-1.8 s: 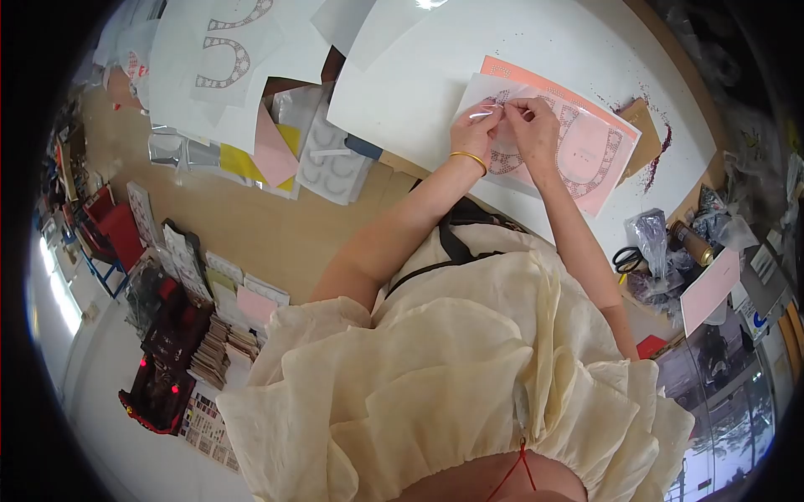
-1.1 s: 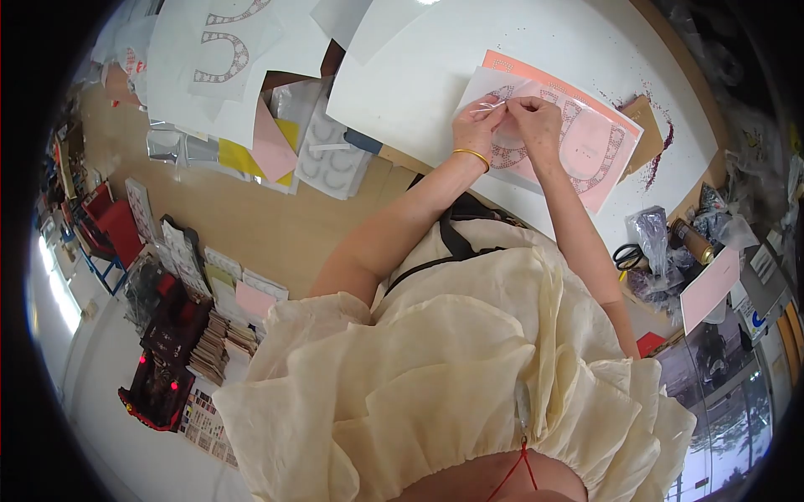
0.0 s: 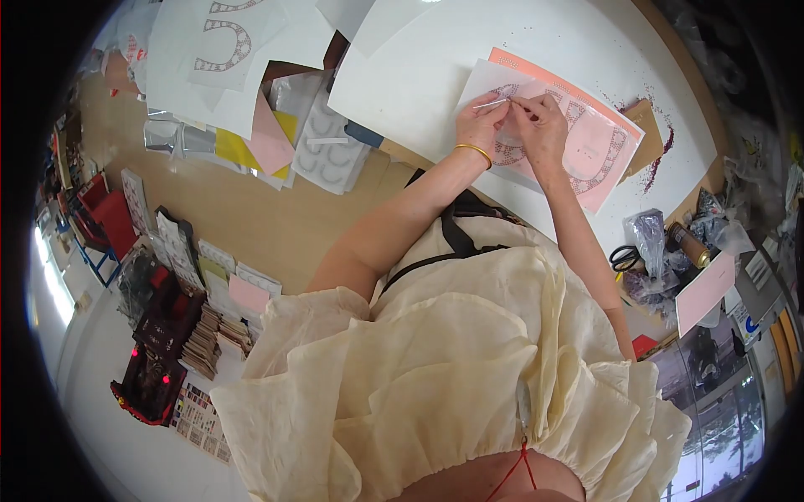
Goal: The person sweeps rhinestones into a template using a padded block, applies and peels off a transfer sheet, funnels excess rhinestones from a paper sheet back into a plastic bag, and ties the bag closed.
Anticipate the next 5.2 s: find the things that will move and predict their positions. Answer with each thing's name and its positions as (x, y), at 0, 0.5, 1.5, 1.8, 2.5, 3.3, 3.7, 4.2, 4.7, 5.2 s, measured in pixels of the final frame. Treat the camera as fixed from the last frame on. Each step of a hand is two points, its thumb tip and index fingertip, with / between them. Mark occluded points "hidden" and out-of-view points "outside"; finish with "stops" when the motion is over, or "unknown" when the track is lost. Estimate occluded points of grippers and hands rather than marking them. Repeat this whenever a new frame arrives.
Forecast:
clear transfer sheet with rhinestone U patterns: (551, 133) (550, 132) (549, 130) (549, 130) (546, 132) (553, 145) (543, 128) (222, 15) stops
salmon-pink rhinestone template: (559, 125) (559, 125) (559, 125) (559, 125) (559, 125) (559, 125) (559, 125) (551, 133) (548, 135) (524, 124)
left hand: (504, 107)/(495, 94) (494, 91)/(498, 91) (487, 65)/(484, 63) (486, 64)/(483, 63) (475, 61)/(477, 59) (486, 117)/(469, 101) (449, 89)/(440, 92) (200, 76)/(191, 82) (298, 55)/(291, 46) (482, 104)/(477, 87)
right hand: (517, 107)/(516, 103) (538, 116)/(536, 107) (539, 118)/(536, 108) unknown

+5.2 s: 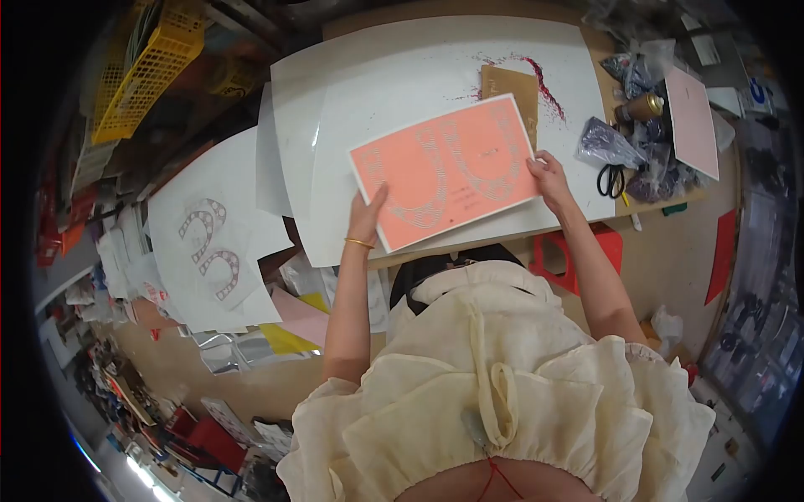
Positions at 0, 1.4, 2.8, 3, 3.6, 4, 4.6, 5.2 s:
salmon-pink rhinestone template: (446, 172) (287, 220) (328, 188) (337, 176) (378, 125) (414, 96) (427, 119) (426, 138)
tan padded block: (513, 95) (502, 194) (470, 87) (420, 60) (540, 58) (542, 70) (551, 108) (524, 82)
left hand: (385, 191)/(377, 183) (253, 287)/(249, 278) (269, 223)/(260, 214) (281, 200)/(268, 190) (323, 126)/(295, 115) (364, 82)/(336, 67) (377, 114)/(348, 95) (369, 144)/(340, 132)
right hand: (529, 160)/(531, 160) (515, 214)/(491, 193) (447, 97)/(462, 67) (408, 68)/(412, 41) (529, 61)/(535, 38) (545, 80)/(535, 60) (541, 118)/(544, 94) (513, 89)/(511, 65)

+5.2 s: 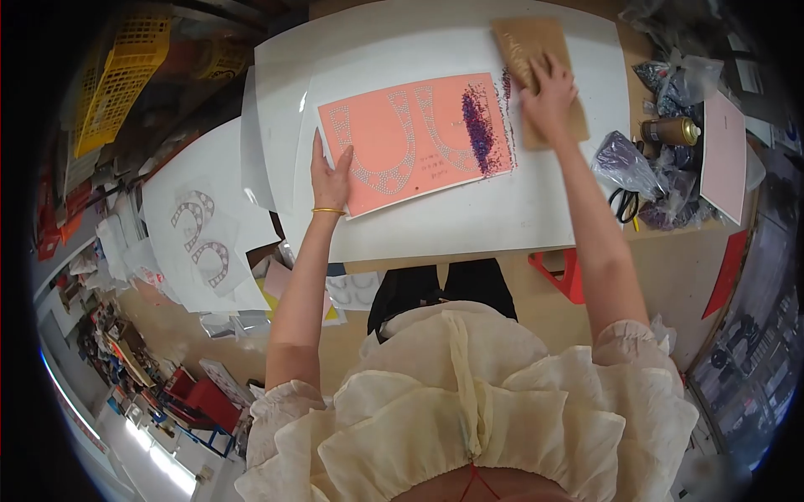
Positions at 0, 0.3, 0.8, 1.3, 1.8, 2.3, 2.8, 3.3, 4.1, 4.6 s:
salmon-pink rhinestone template: (417, 141) (414, 141) (440, 143) (425, 147) stops
tan padded block: (540, 83) (529, 98) (489, 132) (462, 140) (414, 162) (422, 168) (427, 164) (383, 144) (398, 112) (388, 105)
left hand: (349, 151)/(319, 134) (350, 153)/(320, 135) (384, 149)/(360, 131) (392, 218)/(388, 197) (386, 223)/(385, 199) (375, 223)/(378, 200) (377, 223)/(376, 199) (377, 225)/(378, 199) (381, 203)/(376, 179) (383, 191)/(372, 165)
right hand: (526, 90)/(527, 61) (521, 111)/(513, 83) (476, 151)/(478, 118) (448, 160)/(450, 128) (400, 183)/(401, 153) (403, 188)/(402, 160) (419, 184)/(411, 157) (387, 164)/(368, 141) (389, 132)/(379, 105) (376, 123)/(370, 98)

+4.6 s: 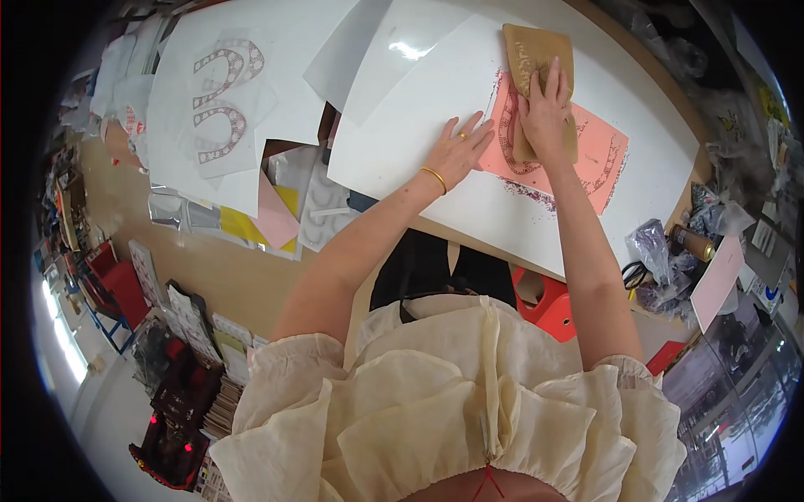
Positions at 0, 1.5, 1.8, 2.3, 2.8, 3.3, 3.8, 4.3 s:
tan padded block: (541, 93) (556, 137) (569, 156) (587, 170) (532, 155) (581, 185) (592, 188) (559, 180)
right hand: (519, 98)/(529, 75) (546, 143)/(559, 123) (550, 159)/(564, 140) (563, 173)/(579, 153) (514, 161)/(534, 140) (563, 189)/(579, 170) (580, 196)/(595, 176) (543, 186)/(562, 165)

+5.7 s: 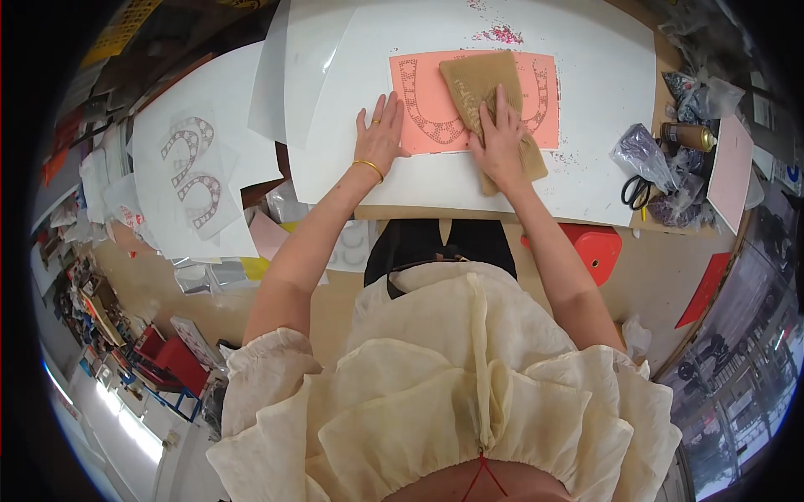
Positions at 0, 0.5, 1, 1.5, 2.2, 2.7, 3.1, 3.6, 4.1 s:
tan padded block: (492, 118) (584, 102) (509, 103) (501, 59) (537, 80) (505, 120) (585, 155) (537, 132) (545, 44)
right hand: (483, 133)/(487, 106) (567, 112)/(573, 86) (497, 121)/(497, 91) (486, 62)/(487, 42) (519, 81)/(526, 60) (496, 130)/(504, 105) (563, 152)/(576, 133) (527, 143)/(529, 119) (534, 53)/(529, 32)

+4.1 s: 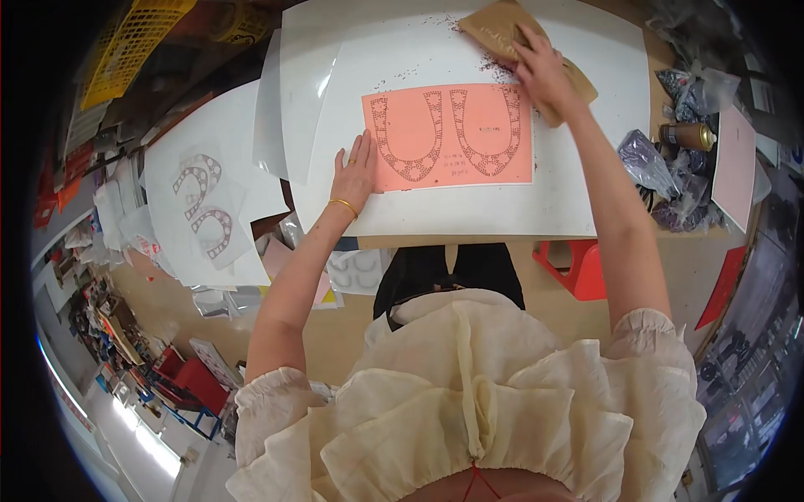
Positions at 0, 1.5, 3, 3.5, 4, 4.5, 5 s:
tan padded block: (528, 60) (544, 99) (561, 117) (531, 140) (497, 147) (519, 144) (582, 130)
right hand: (518, 70)/(511, 49) (529, 103)/(534, 82) (558, 124)/(551, 102) (520, 144)/(523, 122) (479, 152)/(491, 129) (503, 149)/(512, 126) (562, 130)/(567, 111)

